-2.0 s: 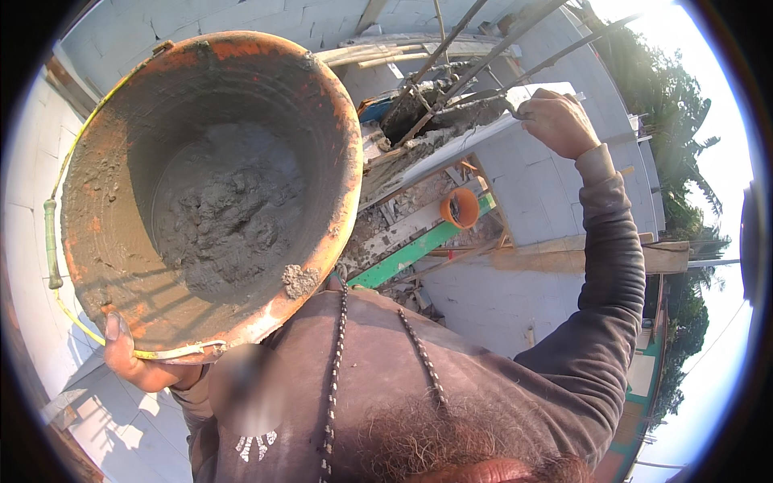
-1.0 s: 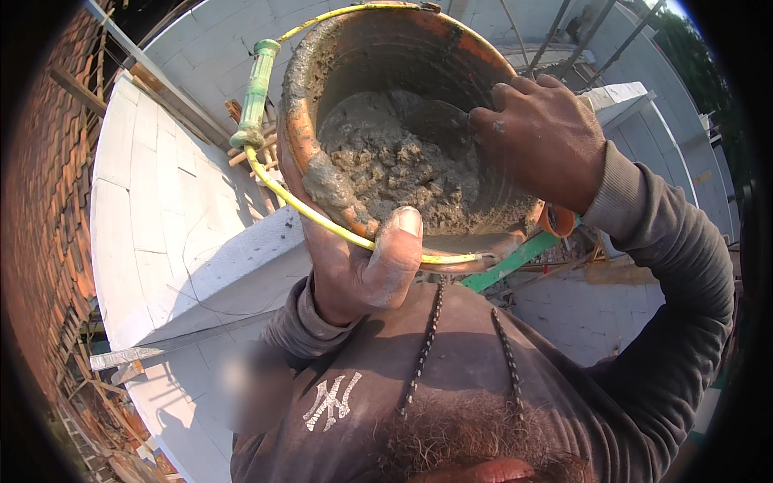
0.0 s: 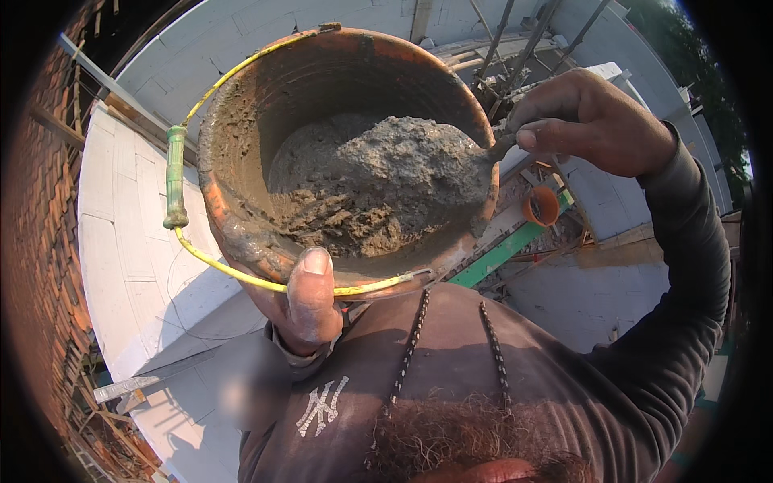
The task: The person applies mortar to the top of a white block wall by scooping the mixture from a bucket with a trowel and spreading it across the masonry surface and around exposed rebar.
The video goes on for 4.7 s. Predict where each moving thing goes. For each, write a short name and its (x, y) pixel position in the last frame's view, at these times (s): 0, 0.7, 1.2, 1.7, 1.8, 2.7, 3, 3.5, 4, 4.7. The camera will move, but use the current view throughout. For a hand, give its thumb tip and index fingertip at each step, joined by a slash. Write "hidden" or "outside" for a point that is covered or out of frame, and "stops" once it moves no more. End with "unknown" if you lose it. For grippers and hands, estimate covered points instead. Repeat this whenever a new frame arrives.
orange mortar bucket with yellow handle and green grip: (348, 163) (323, 170) (334, 160) (373, 158) (368, 161) (364, 152) (332, 169) (326, 177) (329, 167) (327, 153)
steel trowel with wooden handle: (483, 155) (552, 112) (622, 157) (410, 100) (408, 120) (486, 146) (602, 143) (546, 114) (577, 174) (541, 123)
left hand: (313, 261)/(247, 209) (290, 273)/(233, 273) (280, 251)/(255, 238) (330, 243)/(261, 127) (332, 245)/(262, 125) (317, 238)/(240, 156) (240, 267)/(230, 250) (239, 285)/(224, 274) (207, 244)/(221, 225) (237, 228)/(248, 221)
right hand: (527, 136)/(523, 140) (570, 95)/(584, 106) (647, 149)/(645, 156) (449, 115)/(439, 96) (449, 136)/(440, 120) (518, 134)/(515, 141) (623, 128)/(623, 142) (561, 99)/(575, 111) (603, 173)/(600, 186) (537, 157)/(545, 139)

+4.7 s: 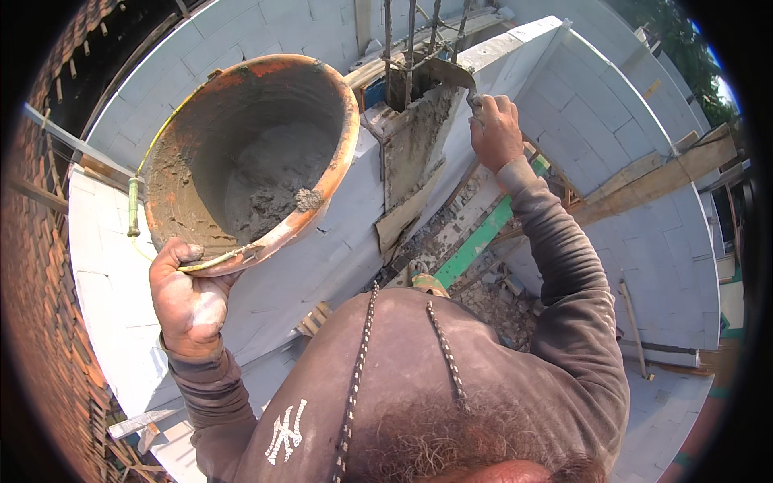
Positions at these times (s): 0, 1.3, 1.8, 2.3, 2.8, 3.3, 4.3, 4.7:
orange mortar bucket with yellow handle and green grip: (251, 165) (493, 230) (489, 198) (470, 195) (470, 195) (483, 189) (480, 194) (466, 199)
steel trowel with wooden handle: (469, 87) (513, 256) (474, 241) (529, 162) (487, 72) (514, 200) (518, 207) (481, 77)
left hand: (188, 244)/(196, 237) (463, 231)/(475, 201) (456, 214)/(468, 198) (440, 207)/(438, 196) (444, 205)/(439, 184) (453, 197)/(456, 169) (444, 201)/(444, 195) (439, 209)/(437, 186)
right hand: (474, 121)/(477, 101) (521, 274)/(525, 265) (486, 249)/(487, 244) (557, 168)/(549, 164) (517, 67)/(524, 68) (520, 225)/(522, 208) (538, 221)/(531, 214) (504, 66)/(510, 71)

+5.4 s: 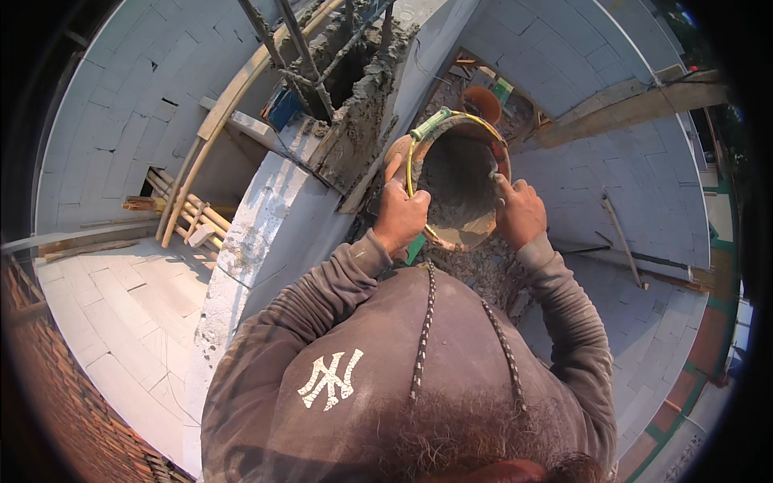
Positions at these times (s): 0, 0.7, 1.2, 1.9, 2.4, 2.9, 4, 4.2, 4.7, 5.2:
orange mortar bucket with yellow handle and green grip: (451, 179) (496, 196) (475, 193) (436, 187) (452, 178) (509, 186) (462, 178) (445, 183) (431, 191) (474, 170)
steel trowel with wooden handle: (493, 175) (480, 226) (475, 231) (429, 51) (500, 188) (527, 187) (529, 220) (537, 173) (455, 47) (499, 195)
left hand: (422, 195)/(419, 160) (462, 209)/(484, 164) (432, 201)/(436, 170) (404, 205)/(389, 171) (416, 197)/(413, 182) (473, 187)/(494, 146) (417, 189)/(412, 182) (404, 206)/(401, 208) (403, 214)/(403, 213) (428, 194)/(428, 196)
right hand: (503, 204)/(501, 183) (483, 231)/(484, 220) (486, 246)/(482, 232) (460, 17)/(476, 31) (518, 217)/(512, 186) (531, 210)/(534, 190) (553, 246)/(540, 223) (589, 200)/(560, 175) (522, 33)/(505, 42) (505, 210)/(503, 195)

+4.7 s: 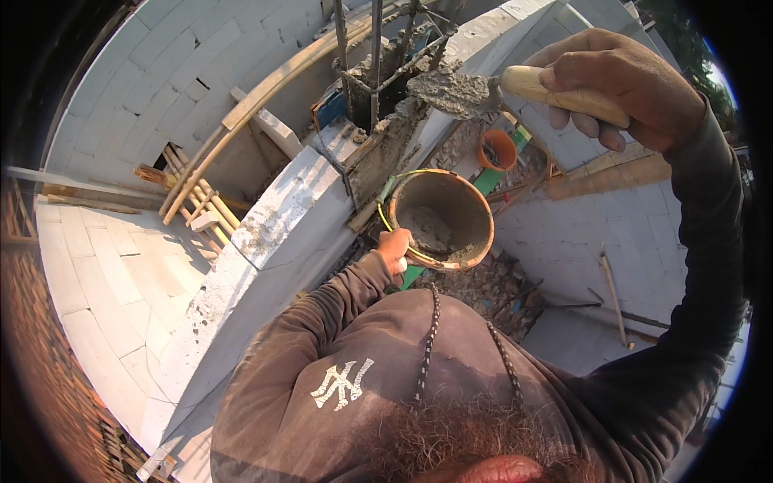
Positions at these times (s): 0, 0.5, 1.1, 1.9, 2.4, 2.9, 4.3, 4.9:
orange mortar bucket with yellow handle and green grip: (440, 220) (484, 205) (535, 207) (537, 214) (531, 221) (495, 202) (515, 211) (545, 216)
steel trowel with wooden handle: (495, 87) (504, 232) (549, 214) (548, 240) (491, 241) (512, 243) (532, 216) (525, 243)
left hand: (410, 237)/(409, 237) (438, 221)/(438, 222) (474, 211)/(479, 209) (484, 219)/(511, 182) (476, 224)/(512, 192) (446, 210)/(444, 210) (470, 212)/(483, 187) (496, 209)/(515, 179)
right hand: (551, 84)/(535, 89) (507, 246)/(508, 233) (531, 256)/(545, 228) (547, 255)/(556, 247) (494, 254)/(493, 240) (527, 270)/(522, 250) (515, 263)/(526, 236) (519, 277)/(531, 252)

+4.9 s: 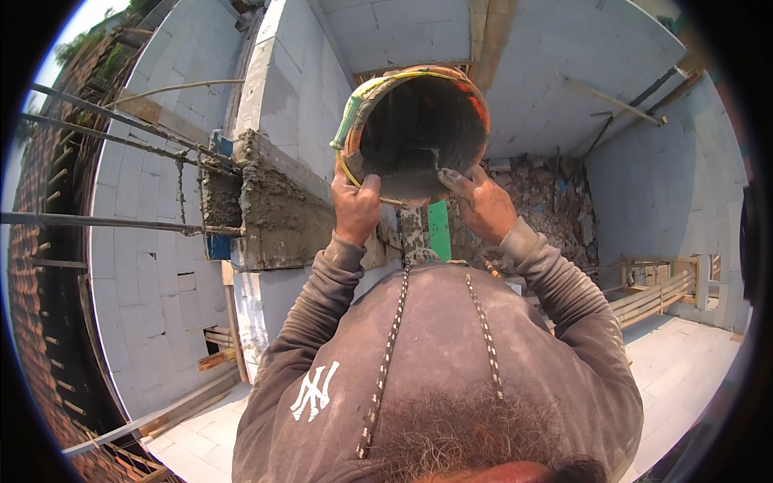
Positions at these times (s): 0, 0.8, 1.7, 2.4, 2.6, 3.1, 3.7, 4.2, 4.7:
orange mortar bucket with yellow handle and green grip: (417, 135) (425, 134) (453, 134) (400, 142) (394, 163) (390, 186) (381, 161) (410, 144) (411, 147)
steel trowel with wooden handle: (437, 167) (446, 157) (447, 163) (429, 158) (419, 147) (199, 177) (413, 166) (432, 170) (409, 171)
left hand: (374, 178)/(363, 144) (386, 178)/(368, 134) (396, 175)/(419, 123) (371, 186)/(364, 178) (372, 203)/(363, 201) (380, 219)/(371, 219) (364, 204)/(358, 202) (370, 183)/(365, 171) (373, 185)/(363, 157)
right hand: (464, 194)/(448, 167) (462, 189)/(460, 161) (459, 173)/(455, 165) (468, 169)/(454, 163) (469, 140)/(448, 141) (201, 123)/(206, 130) (451, 180)/(435, 170) (457, 191)/(451, 165) (442, 192)/(427, 173)

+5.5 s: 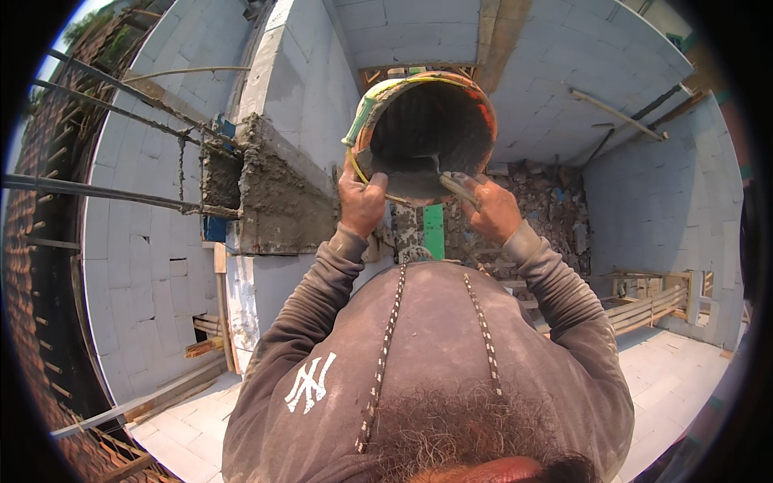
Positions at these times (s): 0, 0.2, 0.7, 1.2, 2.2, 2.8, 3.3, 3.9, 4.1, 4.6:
orange mortar bucket with yellow handle and green grip: (424, 136) (431, 136) (440, 137) (457, 146) (438, 161) (549, 167) (462, 222) stops
steel trowel with wooden handle: (438, 171) (455, 141) (454, 162) (466, 157) (450, 184) (575, 212) (380, 166) (270, 146) (283, 163) (330, 182)
left hand: (381, 175)/(373, 141) (386, 175)/(380, 141) (394, 173)/(388, 141) (403, 179)/(405, 130) (382, 184)/(377, 168) (523, 175)/(479, 157) (274, 274)/(246, 249) (248, 318)/(220, 324) (252, 319)/(224, 325) (248, 316)/(236, 322)
right hand: (466, 197)/(461, 173) (473, 186)/(470, 160) (469, 199)/(473, 173) (481, 159)/(481, 166) (485, 214)/(468, 207) (585, 261)/(573, 241) (445, 177)/(414, 170) (335, 135)/(296, 122) (350, 172)/(315, 147) (344, 214)/(347, 206)

